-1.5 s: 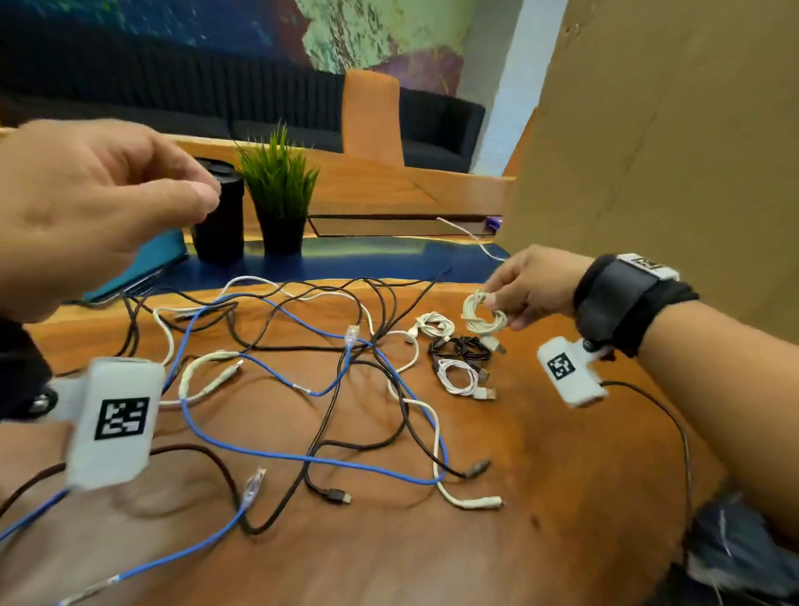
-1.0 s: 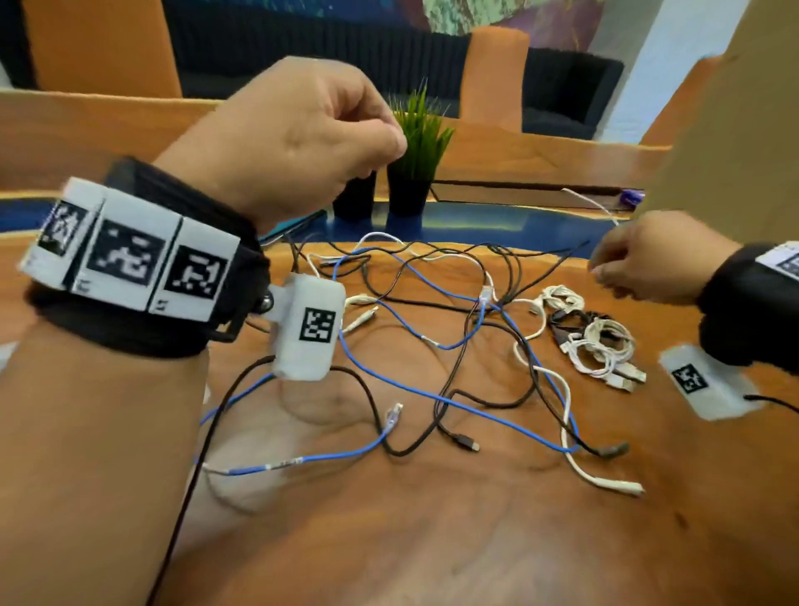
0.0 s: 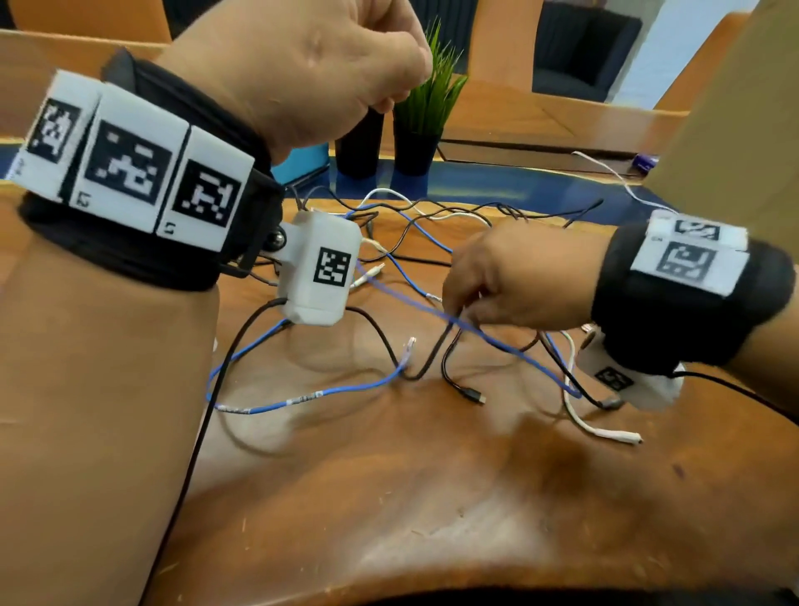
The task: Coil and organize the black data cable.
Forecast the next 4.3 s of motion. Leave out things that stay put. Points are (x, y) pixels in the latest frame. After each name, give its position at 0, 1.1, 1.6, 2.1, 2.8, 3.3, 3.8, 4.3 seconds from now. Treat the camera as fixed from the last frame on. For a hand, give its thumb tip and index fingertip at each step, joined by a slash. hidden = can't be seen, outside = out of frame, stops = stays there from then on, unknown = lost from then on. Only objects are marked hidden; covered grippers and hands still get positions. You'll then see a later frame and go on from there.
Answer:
black USB data cable: (454, 327) (467, 272) (446, 261) (506, 28) outside outside outside outside
left hand: (429, 51)/(431, 75) (358, 8)/(382, 25) (375, 12)/(394, 33) (430, 103)/(427, 81) (472, 196)/(467, 210) (393, 63)/(412, 73) outside/(378, 4) (356, 37)/(379, 57)
right hand: (457, 315)/(444, 317) (451, 216)/(443, 220) (456, 240)/(446, 248) (534, 16)/(492, 5) outside outside outside outside

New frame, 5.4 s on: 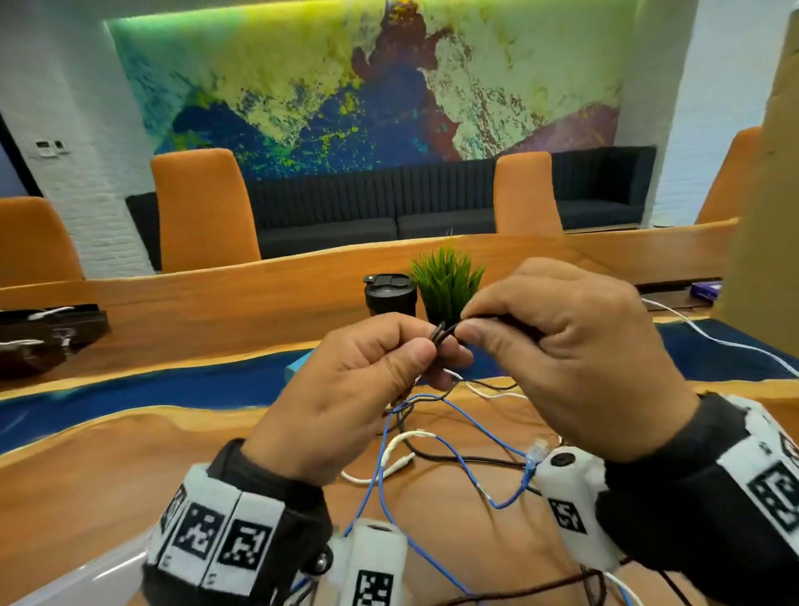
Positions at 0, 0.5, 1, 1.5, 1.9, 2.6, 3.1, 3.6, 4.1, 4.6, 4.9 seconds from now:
black USB data cable: (444, 334) (430, 321) (427, 319) (436, 335) (381, 296) (366, 300) (424, 344) (393, 317) (410, 326) (433, 332) (436, 323)
left hand: (432, 345)/(450, 349) (426, 341)/(452, 346) (415, 333)/(425, 352) (426, 357)/(447, 366) (364, 296)/(377, 310) (354, 291)/(384, 297) (405, 339)/(416, 353) (370, 299)/(378, 318) (377, 302)/(401, 335) (402, 300)/(427, 342) (409, 309)/(424, 351)
right hand: (463, 319)/(464, 323) (425, 394)/(443, 402) (481, 295)/(456, 297) (474, 322)/(483, 330) (446, 340)/(433, 347) (410, 408)/(414, 423) (475, 312)/(470, 330) (476, 347)/(459, 356) (488, 313)/(474, 303) (456, 336)/(430, 337) (432, 371)/(415, 365)

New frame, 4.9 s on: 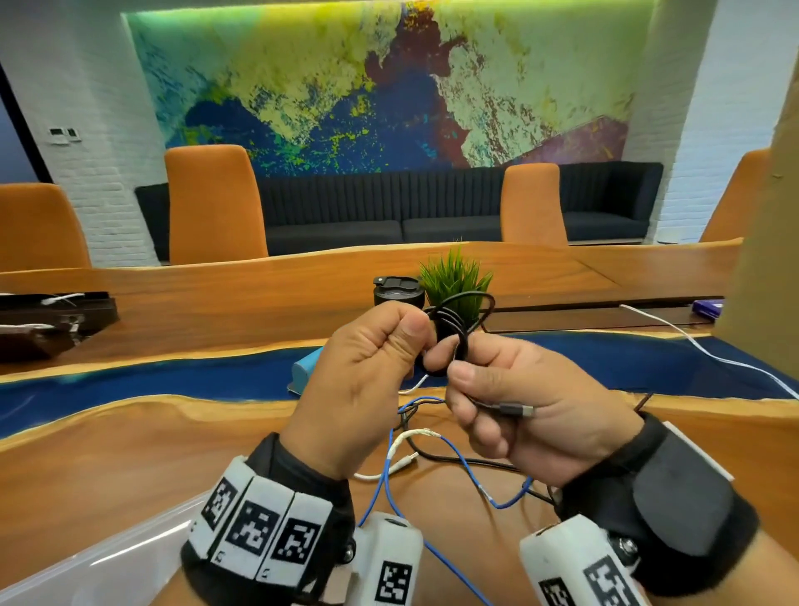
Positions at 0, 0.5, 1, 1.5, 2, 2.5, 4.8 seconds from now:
black USB data cable: (449, 327) (403, 322) (441, 335) (440, 331) (399, 309) (465, 361) (513, 349)
left hand: (425, 313)/(436, 354) (376, 299)/(393, 324) (411, 313)/(427, 346) (413, 303)/(431, 342) (363, 287)/(393, 313) (451, 318)/(466, 359) (457, 351)/(458, 328)
right hand: (444, 373)/(428, 366) (484, 352)/(484, 362) (480, 326)/(477, 329) (465, 343)/(433, 342) (407, 411)/(418, 395) (454, 363)/(455, 361) (532, 346)/(526, 337)

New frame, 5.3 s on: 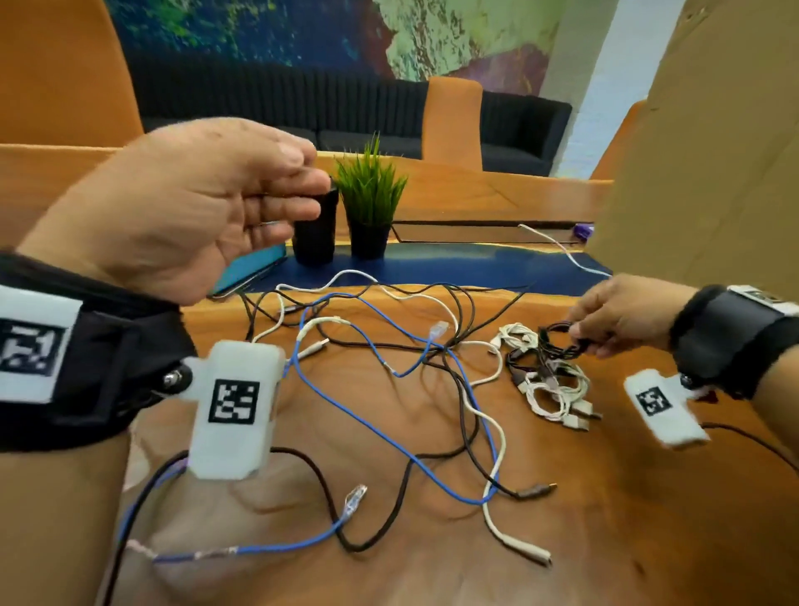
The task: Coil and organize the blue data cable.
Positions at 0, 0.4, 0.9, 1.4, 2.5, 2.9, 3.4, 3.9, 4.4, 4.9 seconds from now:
black USB data cable: (562, 341) (546, 364) stops
blue ethernet cable: (399, 447) (399, 447) (381, 430) (366, 427) (325, 301) (264, 60) outside (274, 21) outside outside
right hand: (579, 336)/(570, 332) (511, 302)/(514, 309) (400, 354)/(455, 372) (358, 245)/(366, 259) (289, 67)/outside (250, 207)/(235, 210) outside (309, 64)/(352, 88) (303, 97)/(324, 124) outside

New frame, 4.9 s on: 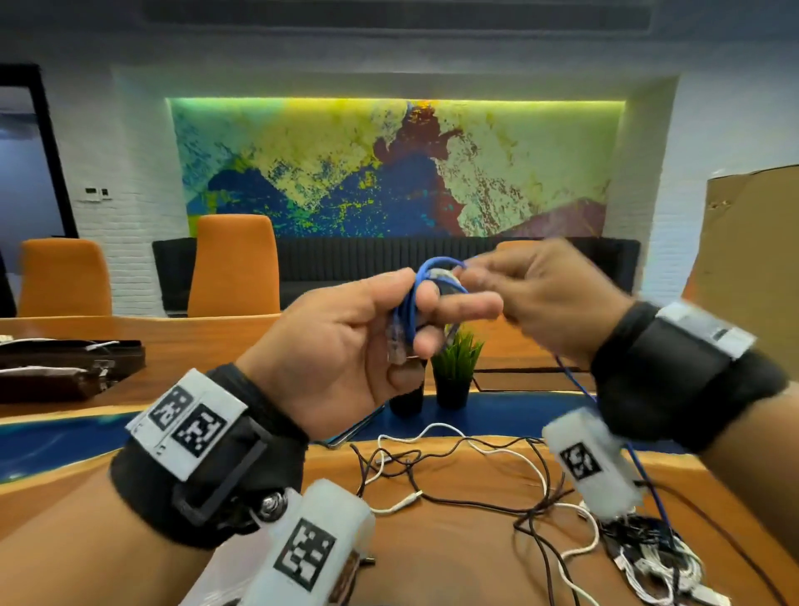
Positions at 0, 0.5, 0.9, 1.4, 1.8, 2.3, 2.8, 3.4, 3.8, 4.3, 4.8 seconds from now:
blue ethernet cable: (431, 294) (422, 318) (427, 340) (400, 310) (420, 361) (413, 342) (394, 372) (375, 372) (339, 352) (347, 342) (406, 391)
left hand: (406, 276)/(420, 303) (414, 300)/(427, 332) (430, 335)/(427, 370) (386, 278)/(413, 307) (415, 361)/(415, 393) (425, 350)/(427, 364) (403, 387)/(396, 415) (368, 354)/(369, 378) (336, 336)/(347, 360) (341, 314)/(345, 337) (408, 354)/(414, 377)
right hand: (455, 276)/(450, 292) (460, 280)/(459, 299) (433, 379)/(452, 390) (427, 383)/(415, 392) (458, 309)/(460, 330) (414, 425)/(416, 435) (463, 365)/(452, 370) (470, 347)/(454, 363) (483, 382)/(476, 393) (479, 390)/(486, 349) (411, 370)/(390, 343)

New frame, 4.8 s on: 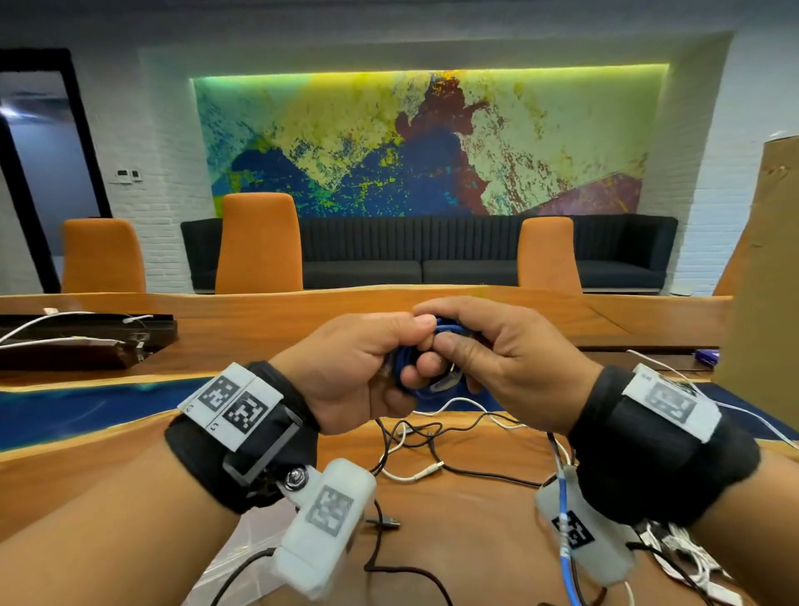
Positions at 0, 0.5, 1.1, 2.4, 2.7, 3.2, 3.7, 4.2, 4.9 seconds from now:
blue ethernet cable: (431, 359) (463, 327) (380, 322) (471, 363) (471, 361) (382, 317) (442, 326) (466, 342) (472, 363)
left hand: (434, 320)/(439, 344) (448, 303)/(455, 305) (366, 312)/(371, 298) (446, 349)/(459, 344) (450, 349)/(458, 335) (364, 311)/(370, 294) (411, 324)/(422, 326) (435, 336)/(448, 335) (454, 367)/(466, 340)
right hand: (436, 338)/(415, 310) (473, 295)/(456, 293) (475, 412)/(463, 421) (480, 350)/(460, 352) (455, 382)/(457, 386) (591, 319)/(580, 326) (517, 353)/(507, 352) (508, 340)/(498, 334) (454, 387)/(458, 383)

